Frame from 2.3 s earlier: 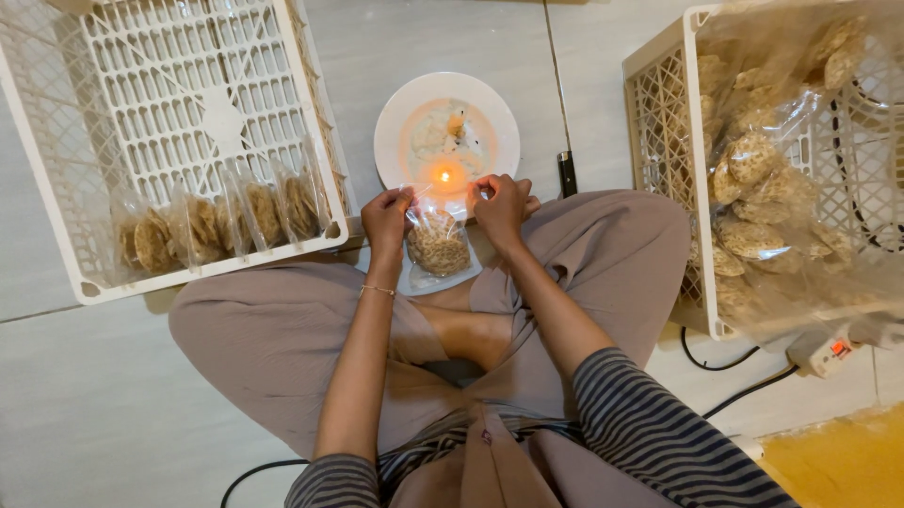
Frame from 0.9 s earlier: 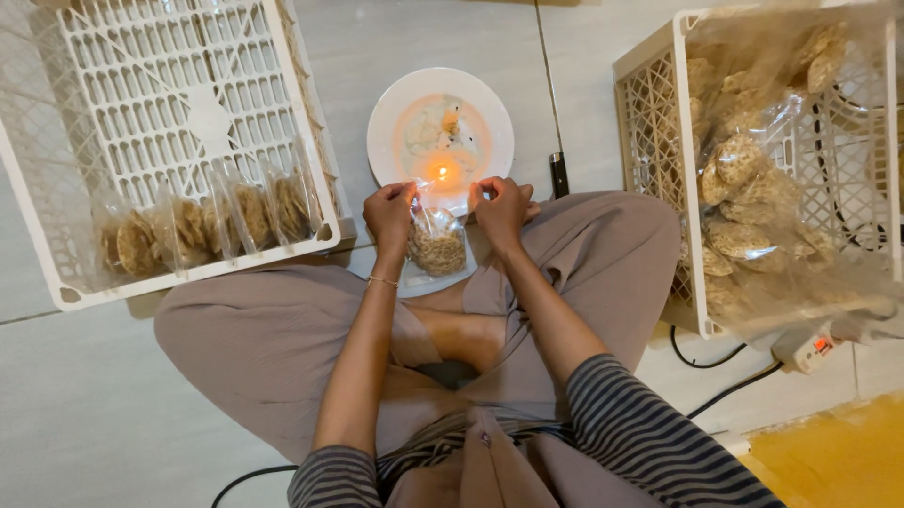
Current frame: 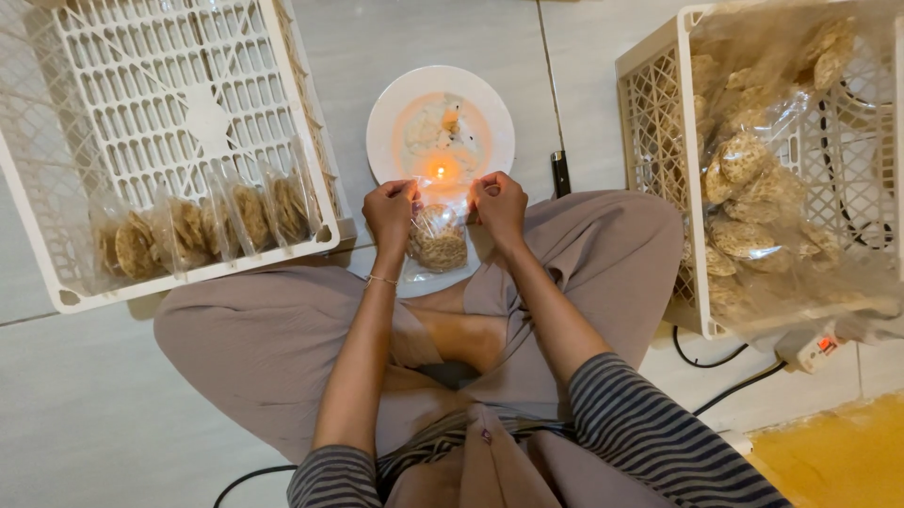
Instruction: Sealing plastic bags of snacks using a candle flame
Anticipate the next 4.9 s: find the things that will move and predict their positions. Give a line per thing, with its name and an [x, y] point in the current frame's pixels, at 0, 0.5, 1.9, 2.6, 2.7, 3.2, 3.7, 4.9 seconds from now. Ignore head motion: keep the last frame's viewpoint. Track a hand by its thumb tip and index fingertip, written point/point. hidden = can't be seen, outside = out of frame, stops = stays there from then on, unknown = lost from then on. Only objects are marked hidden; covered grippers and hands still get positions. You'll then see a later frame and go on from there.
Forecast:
clear plastic bag of round crackers: [438, 240] [436, 237] [442, 244] [439, 253] stops
left hand: [415, 187]/[415, 185] [413, 186]/[411, 184] [420, 199]/[420, 197] [429, 213]/[427, 209] [430, 214]/[429, 210] [433, 216]/[432, 211] [436, 215]/[435, 211] [442, 217]/[441, 214]
right hand: [474, 186]/[471, 190] [472, 185]/[469, 187] [471, 201]/[475, 180] [468, 222]/[469, 195] [467, 224]/[469, 193] [471, 222]/[472, 193] [467, 223]/[467, 200] [464, 223]/[464, 211]

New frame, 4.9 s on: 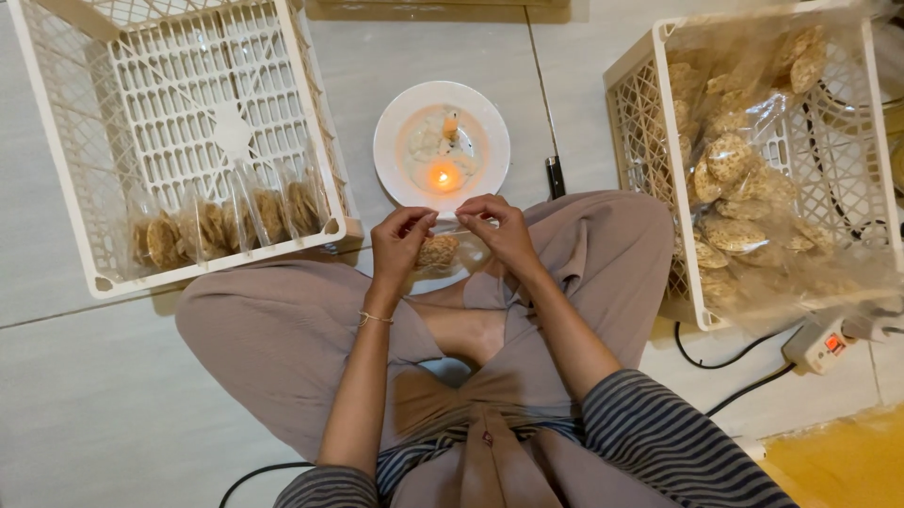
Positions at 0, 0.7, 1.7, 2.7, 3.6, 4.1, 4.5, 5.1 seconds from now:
clear plastic bag of round crackers: [438, 253] [446, 248] [437, 246] [440, 238] [447, 236] [451, 240] [444, 242] [444, 251]
left hand: [436, 215]/[435, 212] [440, 211]/[440, 207] [418, 191]/[418, 194] [417, 189]/[420, 199] [426, 187]/[429, 197] [429, 190]/[433, 198] [427, 193]/[428, 198] [436, 210]/[437, 210]
right hand: [456, 221]/[457, 211] [452, 212]/[453, 205] [467, 193]/[458, 209] [464, 184]/[457, 198] [473, 183]/[465, 197] [479, 186]/[470, 201] [477, 191]/[467, 206] [464, 211]/[466, 204]

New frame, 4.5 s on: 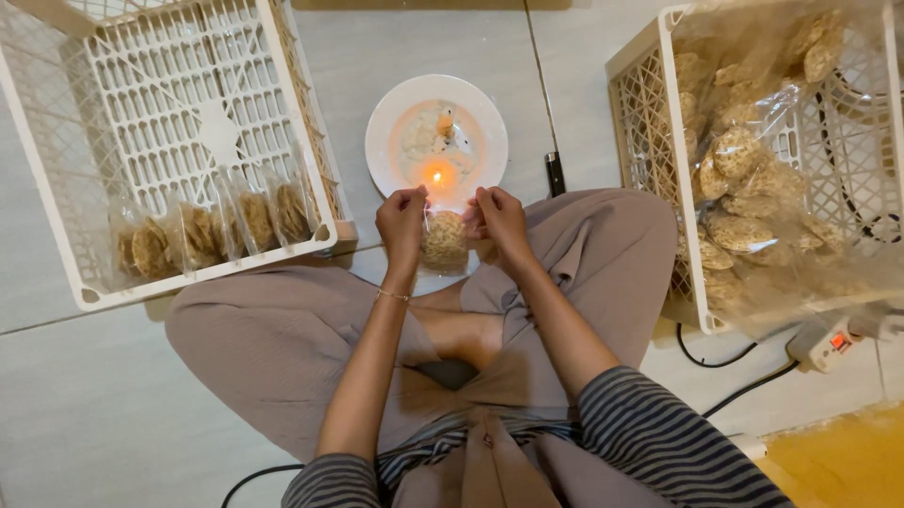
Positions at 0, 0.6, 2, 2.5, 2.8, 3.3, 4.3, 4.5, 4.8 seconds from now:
clear plastic bag of round crackers: [444, 241] [443, 251] [446, 265] [444, 265] [438, 260] [435, 251] [445, 243] stops
left hand: [425, 190]/[426, 195] [434, 209]/[436, 209] [454, 225]/[451, 225] [454, 226]/[452, 225] [438, 217]/[438, 217] [422, 205]/[424, 205] [418, 187]/[424, 192] stops
right hand: [477, 188]/[467, 203] [463, 210]/[465, 202] [462, 223]/[461, 212] [454, 227]/[458, 216] [462, 214]/[464, 193] [464, 207]/[463, 215] [474, 192]/[466, 204] stops

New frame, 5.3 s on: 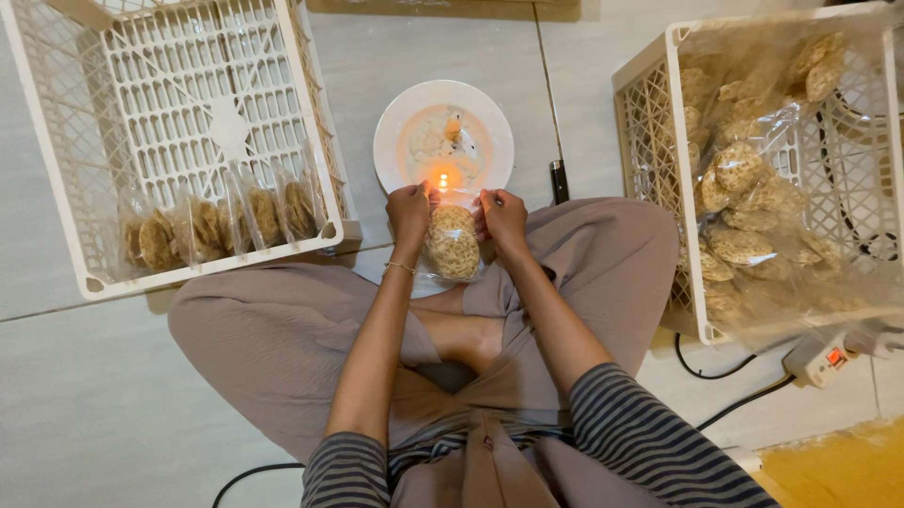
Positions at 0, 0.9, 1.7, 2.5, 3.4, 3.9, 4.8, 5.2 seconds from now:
left hand: [431, 183]/[436, 191] [436, 188]/[445, 190] [441, 187]/[452, 193] [421, 190]/[430, 196] [444, 202]/[451, 206] [447, 209]/[453, 212] [445, 218]/[451, 220] [447, 219]/[454, 221]
right hand: [483, 192]/[473, 204] [491, 196]/[481, 206] [497, 199]/[487, 206] [476, 205]/[467, 214] [460, 211]/[462, 198] [460, 214]/[461, 191] [454, 218]/[454, 195] [456, 218]/[455, 197]

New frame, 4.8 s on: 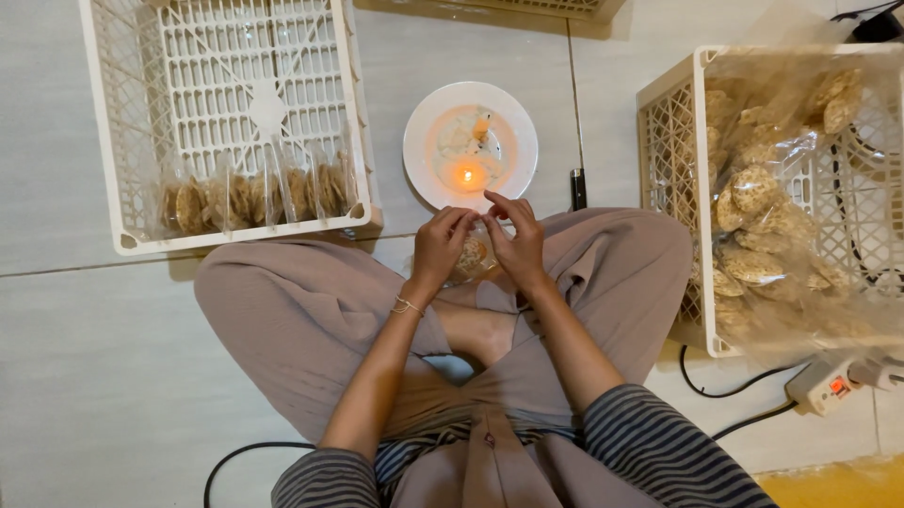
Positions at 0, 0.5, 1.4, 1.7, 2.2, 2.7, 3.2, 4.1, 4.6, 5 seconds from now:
clear plastic bag of round crackers: [473, 254] [476, 254] [477, 257] [479, 258] [478, 256] [466, 252] [458, 240] [453, 247] [467, 227] [474, 222]
left hand: [473, 214]/[478, 217] [474, 215]/[481, 218] [476, 218]/[482, 219] [477, 219]/[483, 219] [474, 216]/[480, 219] [461, 205]/[469, 211] [438, 194]/[449, 200] [421, 193]/[436, 196] [451, 213]/[448, 205] [472, 226]/[459, 196]
right hand: [482, 215]/[485, 192] [484, 214]/[487, 193] [484, 214]/[484, 212] [482, 214]/[482, 216] [481, 210]/[480, 217] [480, 214]/[480, 211] [489, 210]/[488, 211] [460, 235]/[458, 223] [451, 251]/[472, 198] [463, 249]/[492, 191]

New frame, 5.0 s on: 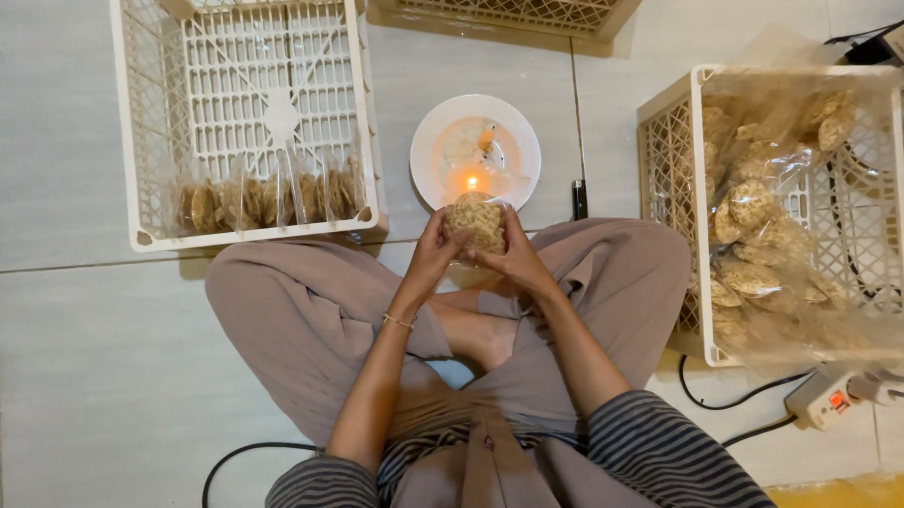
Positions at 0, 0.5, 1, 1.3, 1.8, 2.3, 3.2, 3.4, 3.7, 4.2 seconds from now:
clear plastic bag of round crackers: [475, 227] [474, 231] [459, 238] [444, 240] [449, 242] [296, 121] [362, 161] [364, 164] [368, 166] [358, 183]
left hand: [473, 230]/[461, 201] [485, 245]/[469, 193] [436, 225]/[443, 205] [433, 247]/[423, 206] [439, 256]/[423, 235] [303, 137]/[283, 130] [340, 130]/[348, 126] [344, 128]/[346, 120] [357, 136]/[353, 131] [362, 135]/[356, 141]
right hand: [463, 252]/[493, 198] [470, 224]/[490, 199] [453, 252]/[465, 215] [463, 269]/[455, 218] [466, 238]/[470, 215] [463, 240]/[449, 223] [455, 248]/[448, 233] stops

